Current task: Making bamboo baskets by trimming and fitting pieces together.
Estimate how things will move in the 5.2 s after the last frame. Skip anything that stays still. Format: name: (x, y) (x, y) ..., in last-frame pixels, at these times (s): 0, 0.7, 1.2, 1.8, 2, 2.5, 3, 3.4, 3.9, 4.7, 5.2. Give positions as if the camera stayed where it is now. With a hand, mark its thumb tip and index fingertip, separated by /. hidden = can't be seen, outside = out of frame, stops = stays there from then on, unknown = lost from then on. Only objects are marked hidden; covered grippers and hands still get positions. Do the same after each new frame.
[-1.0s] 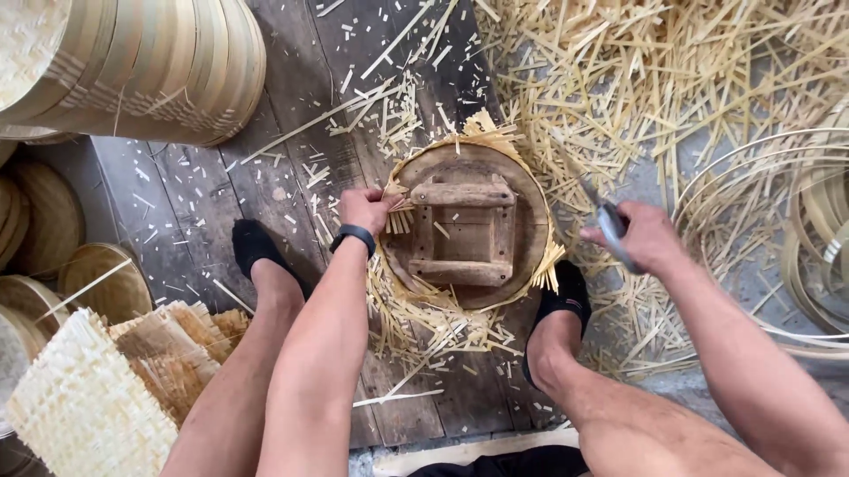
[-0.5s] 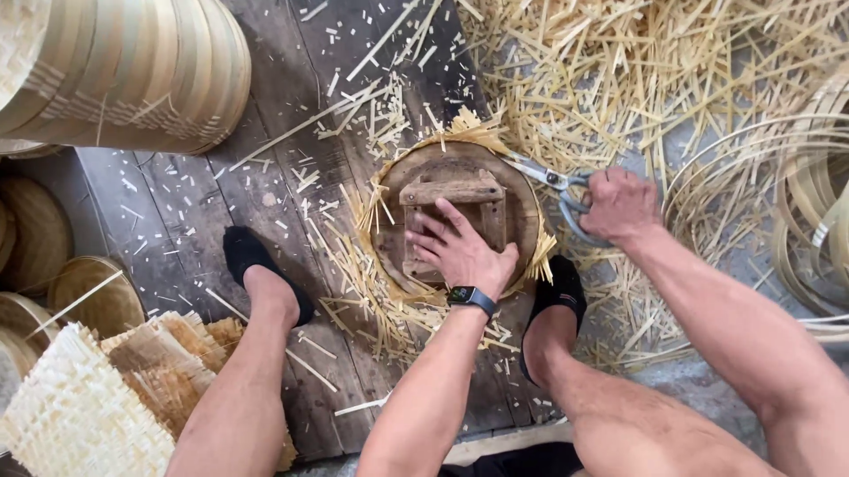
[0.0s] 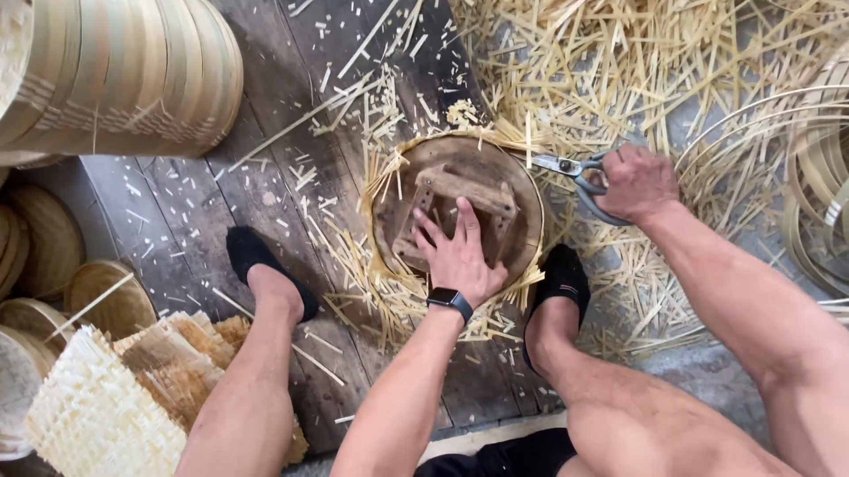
large grey metal scissors: (573, 168) (540, 166) (537, 168) (563, 182) (529, 172) (525, 175) (536, 173) (527, 175) (534, 179) (518, 168) (524, 174)
round wooden mold with square handle frame: (458, 216) (458, 232) (455, 236) (447, 235) (453, 237) (451, 242) (450, 239) (452, 238) (451, 243) (441, 240) (442, 239)
shallow woven bamboo basket: (456, 219) (458, 234) (455, 236) (447, 236) (453, 238) (451, 242) (450, 239) (452, 238) (451, 244) (441, 240) (442, 239)
left hand: (502, 270)/(456, 200) (466, 297)/(470, 220) (508, 252)/(454, 199) (474, 289)/(480, 230) (477, 292)/(483, 234) (508, 249)/(444, 212) (496, 281)/(459, 217) (481, 300)/(469, 229) (453, 303)/(472, 242) (489, 271)/(458, 204) (472, 288)/(475, 225)
right hand: (584, 180)/(612, 175) (573, 172)/(577, 154) (574, 176)/(585, 163) (585, 187)/(605, 183) (543, 186)/(572, 162) (541, 175)/(565, 167) (555, 184)/(581, 169) (552, 180)/(574, 166) (562, 177)/(577, 165) (533, 184)/(564, 160) (534, 192)/(565, 164)

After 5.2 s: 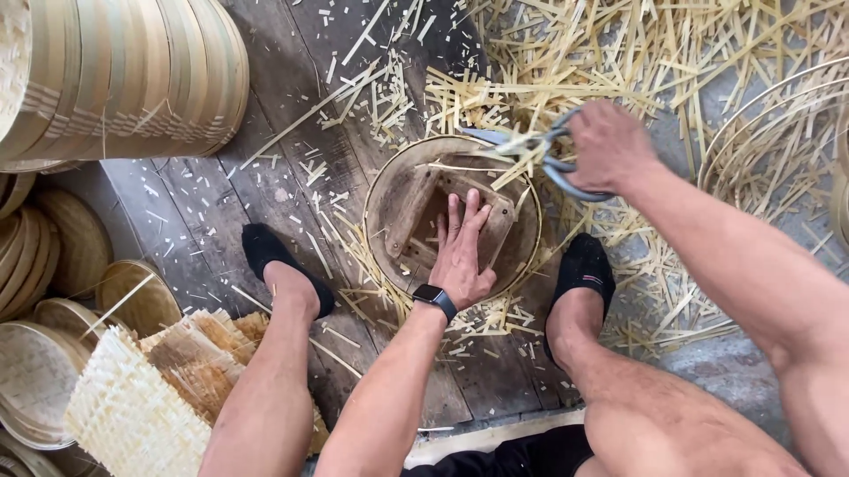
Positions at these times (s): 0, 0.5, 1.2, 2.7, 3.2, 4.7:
large grey metal scissors: (539, 147) (544, 142) (633, 128) stops
round wooden mold with square handle frame: (452, 221) (452, 224) (468, 226) (470, 205) (468, 216) hidden
shallow woven bamboo basket: (452, 221) (452, 224) (466, 224) (470, 205) (470, 215) (443, 216)
left hand: (486, 270)/(486, 205) (471, 281)/(494, 232) (452, 135)/(448, 124) (449, 290)/(440, 290) (444, 289)/(444, 292) (343, 185)/(329, 173)
right hand: (550, 166)/(584, 133) (555, 159)/(590, 126) (564, 190)/(569, 185) (556, 237)/(560, 231) (494, 269)/(488, 200) (537, 218)/(560, 210)

